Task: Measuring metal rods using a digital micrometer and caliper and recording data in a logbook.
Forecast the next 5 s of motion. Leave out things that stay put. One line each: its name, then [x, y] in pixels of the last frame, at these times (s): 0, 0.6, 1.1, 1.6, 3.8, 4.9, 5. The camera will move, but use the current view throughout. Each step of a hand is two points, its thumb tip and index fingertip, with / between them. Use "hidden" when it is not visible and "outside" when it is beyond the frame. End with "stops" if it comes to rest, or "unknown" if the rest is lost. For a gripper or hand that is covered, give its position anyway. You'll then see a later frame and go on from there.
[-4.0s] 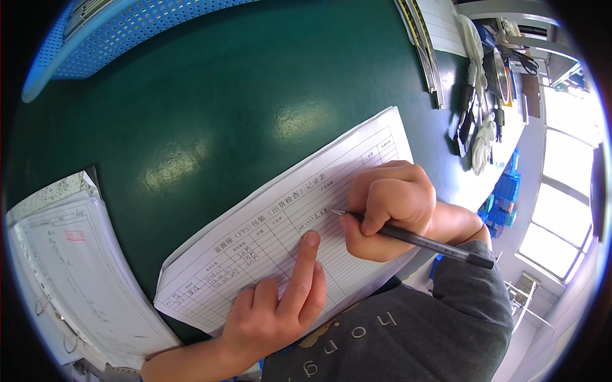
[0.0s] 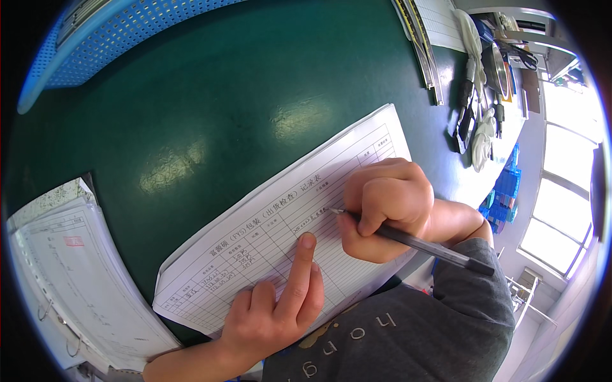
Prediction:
black pen: [411, 241] [410, 241] [412, 243] [438, 184] [417, 224] stops
right hand: [341, 217]/[377, 225] [341, 216]/[378, 225] [344, 215]/[380, 223] [392, 153]/[358, 181] [349, 213]/[382, 218] stops

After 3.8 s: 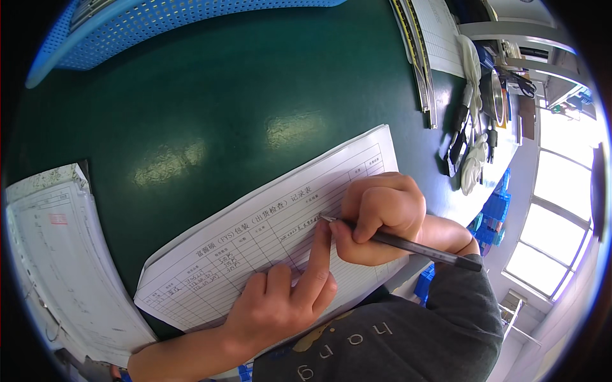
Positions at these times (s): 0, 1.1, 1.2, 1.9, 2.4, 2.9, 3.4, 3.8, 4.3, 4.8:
black pen: [402, 243] [403, 242] [402, 242] [404, 242] [401, 243] [368, 216] [438, 204] [440, 194] [437, 194] [472, 220]
white glove: [473, 164] [473, 164] [473, 164] [473, 164] [473, 164] [473, 164] [449, 188] [447, 184] [443, 170] [455, 170]
left hand: [313, 270]/[300, 274] [313, 270]/[300, 274] [312, 271]/[298, 274] [317, 271]/[299, 259] [302, 278]/[286, 281] [256, 258]/[246, 242] [249, 255]/[232, 245] [252, 253]/[237, 241] [270, 250]/[259, 244] [294, 253]/[298, 229]
right hand: [334, 228]/[367, 235] [337, 224]/[371, 230] [336, 225]/[370, 231] [339, 223]/[373, 229] [331, 226]/[367, 233] [355, 192]/[363, 180] [437, 187]/[446, 182] [432, 183]/[448, 170] [437, 171]/[449, 159] [454, 196]/[426, 206]

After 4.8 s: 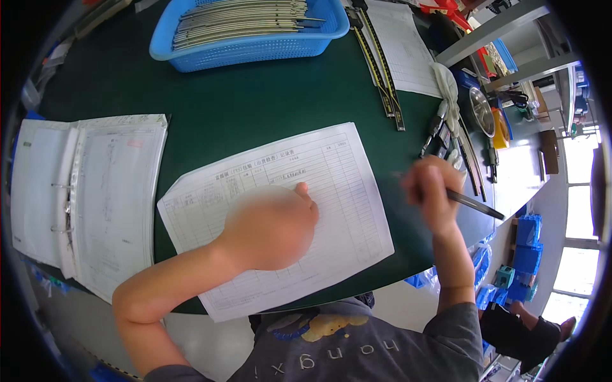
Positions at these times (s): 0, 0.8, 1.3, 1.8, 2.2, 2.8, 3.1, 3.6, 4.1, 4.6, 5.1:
black pen: [453, 195] [335, 180] [358, 173] stops
thin metal rod: [475, 155] [475, 155] [475, 155] [466, 143] [486, 157] [242, 176] [246, 188] [242, 193] [262, 179] [305, 184] [321, 187]
long digital caliper: [381, 59] [381, 59] [381, 59] [381, 59] [381, 59] [381, 59] [383, 51] [407, 44] [456, 146] [390, 149] [373, 148]
left hand: [297, 232]/[303, 207] [294, 227]/[300, 211] [275, 220]/[287, 206] [272, 215]/[282, 204] [306, 201]/[310, 191] [179, 159]/[184, 148] [181, 167]/[182, 157] [181, 170]/[186, 162] [205, 147]/[216, 145] [256, 136]/[273, 144] [278, 138]/[292, 145]
right hand: [424, 167]/[407, 186] [320, 163]/[324, 158] [484, 178]/[481, 176] [475, 174]/[474, 174] [492, 185]/[484, 194] [339, 186]/[342, 178] [379, 48]/[383, 52] [394, 36]/[397, 41] [457, 170]/[473, 169] [419, 163]/[438, 159] [350, 135]/[378, 125]

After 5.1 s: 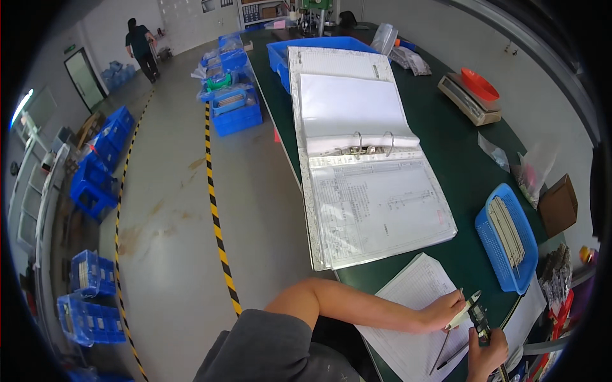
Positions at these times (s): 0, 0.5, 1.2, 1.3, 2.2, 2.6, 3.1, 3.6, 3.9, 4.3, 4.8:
thin metal rod: [446, 336] [436, 334] [434, 303] [436, 307] [434, 294] [440, 293] [443, 296] [430, 290] [426, 285] [423, 282] [428, 279]
long digital caliper: [488, 339] [490, 340] [485, 334] [465, 336] [464, 315] [461, 312] [462, 307] [460, 316] [462, 321] [463, 324] [468, 315]
left hand: [465, 300]/[462, 309] [459, 297]/[453, 314] [458, 254]/[460, 273] [457, 259]/[465, 275] [453, 254]/[452, 246] [454, 253]/[453, 242] [454, 252]/[455, 244] [448, 244]/[451, 234] [446, 239]/[449, 227] [442, 236]/[448, 226] [436, 234]/[440, 227]
right hand: [479, 331]/[489, 338] [474, 339]/[488, 331] outside outside outside/[462, 380] outside/[453, 381] [441, 381]/outside [445, 372]/outside [444, 367]/outside [442, 369]/outside [451, 364]/[461, 374]

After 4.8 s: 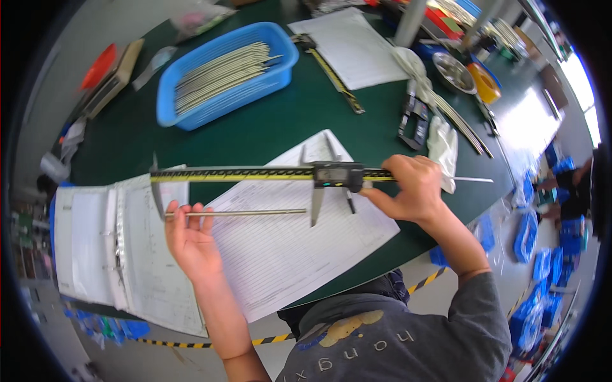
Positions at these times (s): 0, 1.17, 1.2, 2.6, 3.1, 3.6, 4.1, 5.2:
thin metal rod: [235, 213] [175, 270] [177, 269] hidden [463, 136] stops
long digital caliper: [287, 174] [363, 182] [373, 182] [521, 182] [523, 159] [368, 148] [360, 164] [363, 201]
thin metal rod: hidden [496, 131] [496, 131] [468, 130] [491, 99] [326, 208] [303, 232] [319, 230]
left hand: [176, 213]/[173, 201] [146, 222]/[155, 210] [149, 217]/[158, 206] [473, 152]/[479, 151] [490, 90]/[484, 83] [272, 179]/[266, 162] [253, 201]/[254, 184] [218, 213]/[214, 188]
right hand: [365, 191]/[390, 175] [417, 201]/[442, 179] [425, 204]/[446, 183] [510, 245]/[516, 240] [512, 236]/[519, 230] [450, 215]/[457, 179] [447, 224]/[451, 190] [429, 232]/[444, 214]

